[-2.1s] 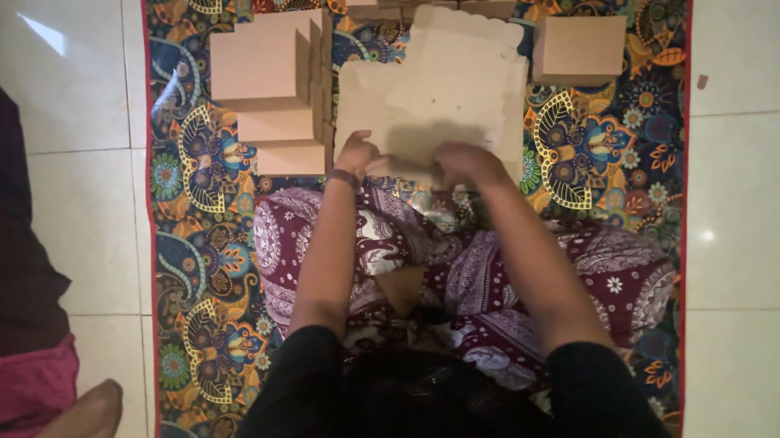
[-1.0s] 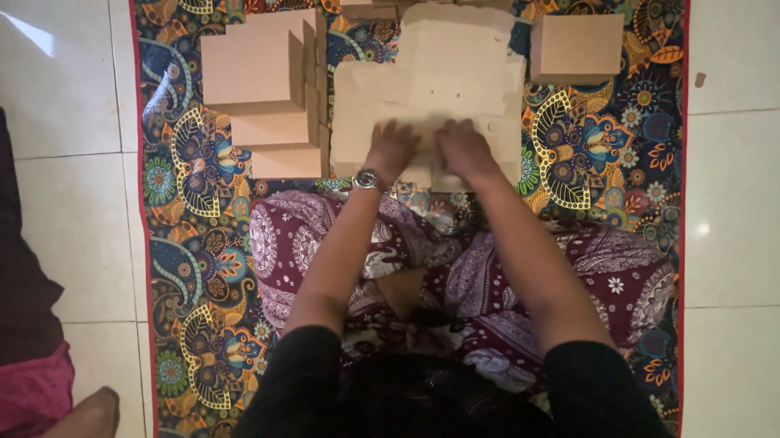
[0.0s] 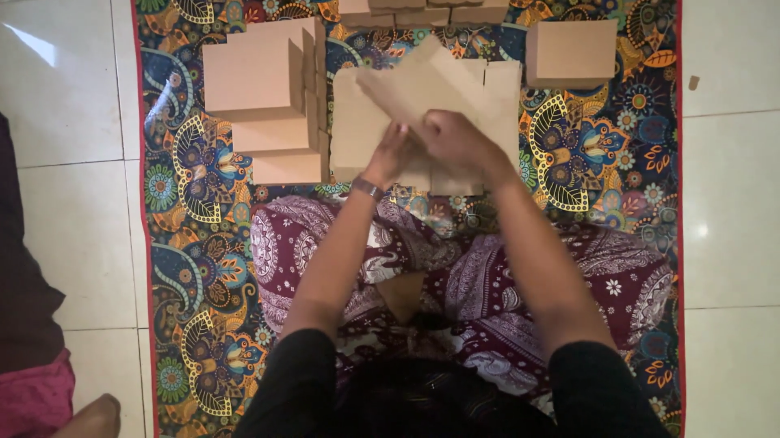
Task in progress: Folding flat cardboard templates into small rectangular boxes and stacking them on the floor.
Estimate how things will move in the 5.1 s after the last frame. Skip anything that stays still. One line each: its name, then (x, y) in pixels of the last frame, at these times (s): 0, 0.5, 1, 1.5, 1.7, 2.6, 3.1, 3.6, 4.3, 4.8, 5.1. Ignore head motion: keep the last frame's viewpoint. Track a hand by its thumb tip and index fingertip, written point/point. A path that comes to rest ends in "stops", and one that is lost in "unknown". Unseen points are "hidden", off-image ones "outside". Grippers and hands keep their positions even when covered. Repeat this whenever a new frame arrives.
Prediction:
left hand: (403, 140)/(410, 132) (369, 131)/(395, 123) (337, 115)/(375, 107) (390, 147)/(384, 133) (380, 141)/(378, 132) (398, 148)/(389, 133) (405, 152)/(398, 137) (421, 146)/(409, 137) (424, 144)/(408, 148) (368, 142)/(358, 111) (372, 139)/(369, 128)
right hand: (429, 144)/(436, 144) (404, 158)/(404, 124) (409, 156)/(413, 162) (411, 178)/(415, 176) (412, 159)/(418, 165) (402, 151)/(410, 154) (409, 154)/(409, 150) (424, 160)/(415, 147) (423, 160)/(412, 150) (460, 133)/(487, 102) (457, 136)/(473, 115)

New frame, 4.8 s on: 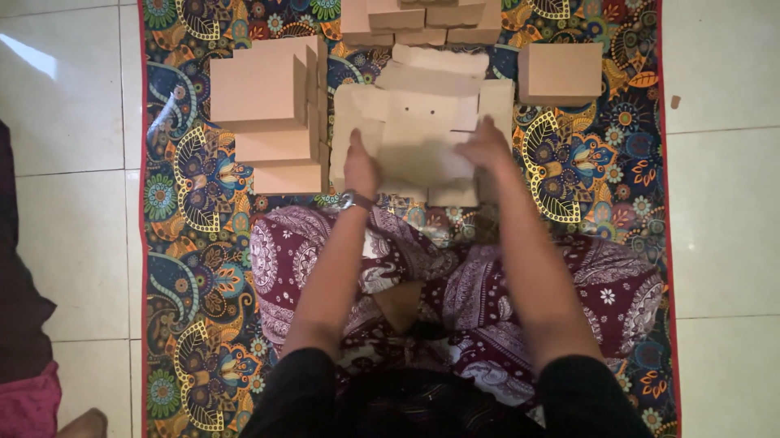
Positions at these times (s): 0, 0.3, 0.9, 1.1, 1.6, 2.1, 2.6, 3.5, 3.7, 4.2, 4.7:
brown cardboard box template: (422, 124) (422, 120) (417, 119) (421, 115) (419, 118) (416, 120) (418, 122) (462, 129) (456, 124) (452, 133) (454, 135)
left hand: (365, 157)/(356, 128) (370, 154)/(366, 145) (430, 158)/(425, 155) (431, 162)/(429, 152) (429, 177)/(439, 158) (426, 177)/(434, 155) (436, 176)/(434, 155) (459, 188)/(459, 147) (436, 156)/(432, 138) (411, 150)/(413, 153) (413, 154)/(413, 155)
right hand: (456, 151)/(481, 122) (453, 153)/(467, 133) (447, 153)/(459, 133) (448, 157)/(462, 135) (437, 170)/(452, 144) (433, 167)/(444, 152) (424, 183)/(425, 173) (474, 115)/(477, 107) (458, 126)/(459, 121) (422, 154)/(423, 150) (423, 151)/(424, 150)

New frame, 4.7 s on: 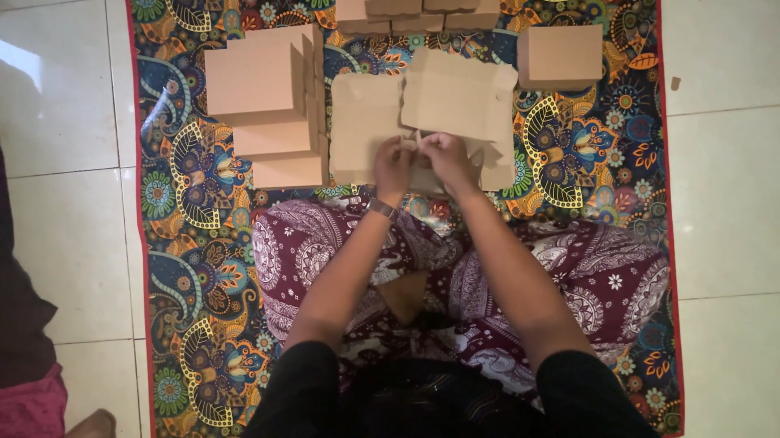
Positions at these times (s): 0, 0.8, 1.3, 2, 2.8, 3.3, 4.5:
brown cardboard box template: (447, 128) (433, 124) (401, 111) (386, 122) (388, 126) (390, 129) (385, 124)
left hand: (407, 148)/(407, 150) (418, 144)/(404, 145) (369, 127)/(376, 126) (403, 134)/(400, 131) (402, 136)/(403, 126) (411, 141)/(414, 132) (414, 143)/(413, 128)
right hand: (416, 145)/(418, 144) (415, 156)/(415, 146) (444, 111)/(468, 88) (401, 141)/(422, 121) (422, 133)/(427, 138) (420, 133)/(423, 137) (416, 140)/(423, 140)

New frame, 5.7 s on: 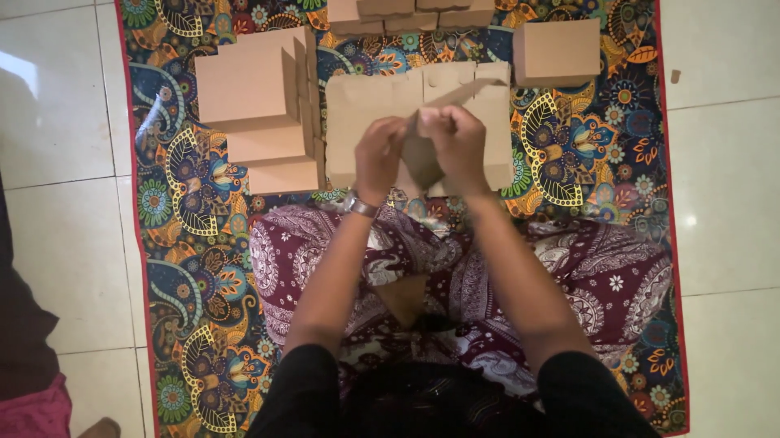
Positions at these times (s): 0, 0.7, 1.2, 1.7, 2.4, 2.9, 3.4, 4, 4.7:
brown cardboard box template: (429, 136) (427, 132) (426, 132) (439, 139) (436, 142) (406, 136) (400, 134) stops
left hand: (405, 126)/(408, 121) (399, 123)/(398, 122) (405, 124)/(403, 129) (416, 133)/(402, 120) (409, 133)/(396, 102) (364, 114)/(345, 92) (397, 126)/(387, 134) (397, 130)/(402, 125) (398, 133)/(402, 124)
right hand: (425, 115)/(432, 126) (409, 127)/(411, 128) (410, 125)/(410, 130) (405, 136)/(410, 143) (409, 130)/(414, 138) (454, 103)/(456, 97) (414, 125)/(412, 124) (411, 123)/(410, 126) (405, 128)/(408, 130)

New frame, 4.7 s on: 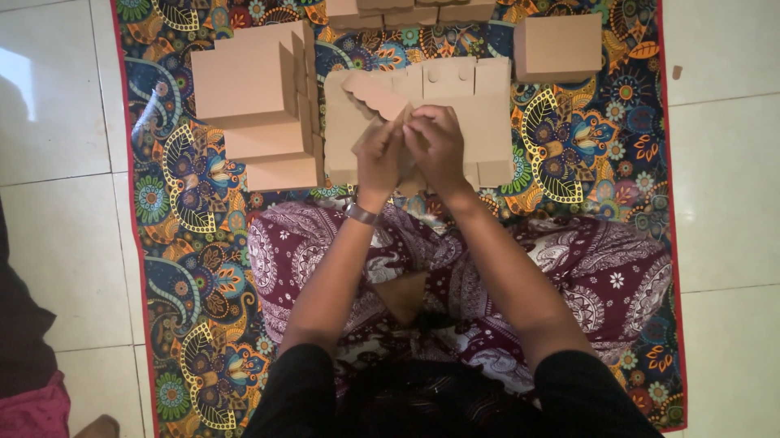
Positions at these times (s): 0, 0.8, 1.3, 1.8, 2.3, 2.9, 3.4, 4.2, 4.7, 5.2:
left hand: (397, 130)/(401, 122) (404, 130)/(408, 124) (364, 123)/(336, 103) (361, 122)/(358, 99) (356, 126)/(362, 100) (364, 135)/(373, 122) (363, 141)/(373, 123) (403, 159)/(383, 109) (396, 152)/(380, 114) (396, 148)/(374, 110)
right hand: (404, 126)/(406, 128) (406, 121)/(413, 124) (441, 117)/(455, 102) (449, 123)/(448, 85) (457, 124)/(444, 96) (440, 133)/(440, 124) (438, 137)/(440, 127) (461, 134)/(452, 143) (451, 149)/(450, 141) (435, 147)/(435, 142)

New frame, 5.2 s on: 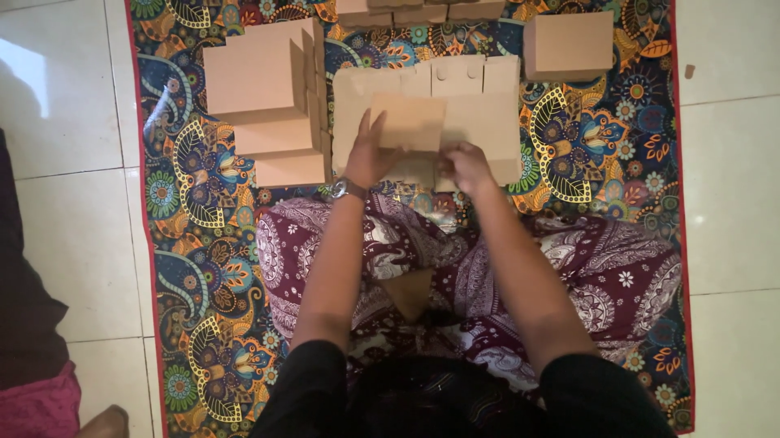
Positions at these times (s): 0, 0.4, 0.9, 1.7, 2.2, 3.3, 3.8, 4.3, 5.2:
brown cardboard box template: (407, 128) (405, 123) (530, 90) (571, 116) (570, 110) (576, 108) stops
left hand: (406, 148)/(385, 109) (409, 147)/(368, 103) (400, 146)/(391, 119) (403, 158)/(394, 139) (403, 159)/(395, 140) (403, 159)/(395, 143) (403, 159)/(395, 144) (403, 160)/(395, 144) (409, 191)/(411, 154)
right hand: (445, 147)/(445, 142) (425, 141)/(438, 135) (573, 94)/(582, 73) (547, 136)/(564, 110) (542, 131)/(562, 101) (531, 119)/(556, 73) (529, 118)/(553, 73) (529, 120)/(548, 74) (473, 179)/(467, 145)

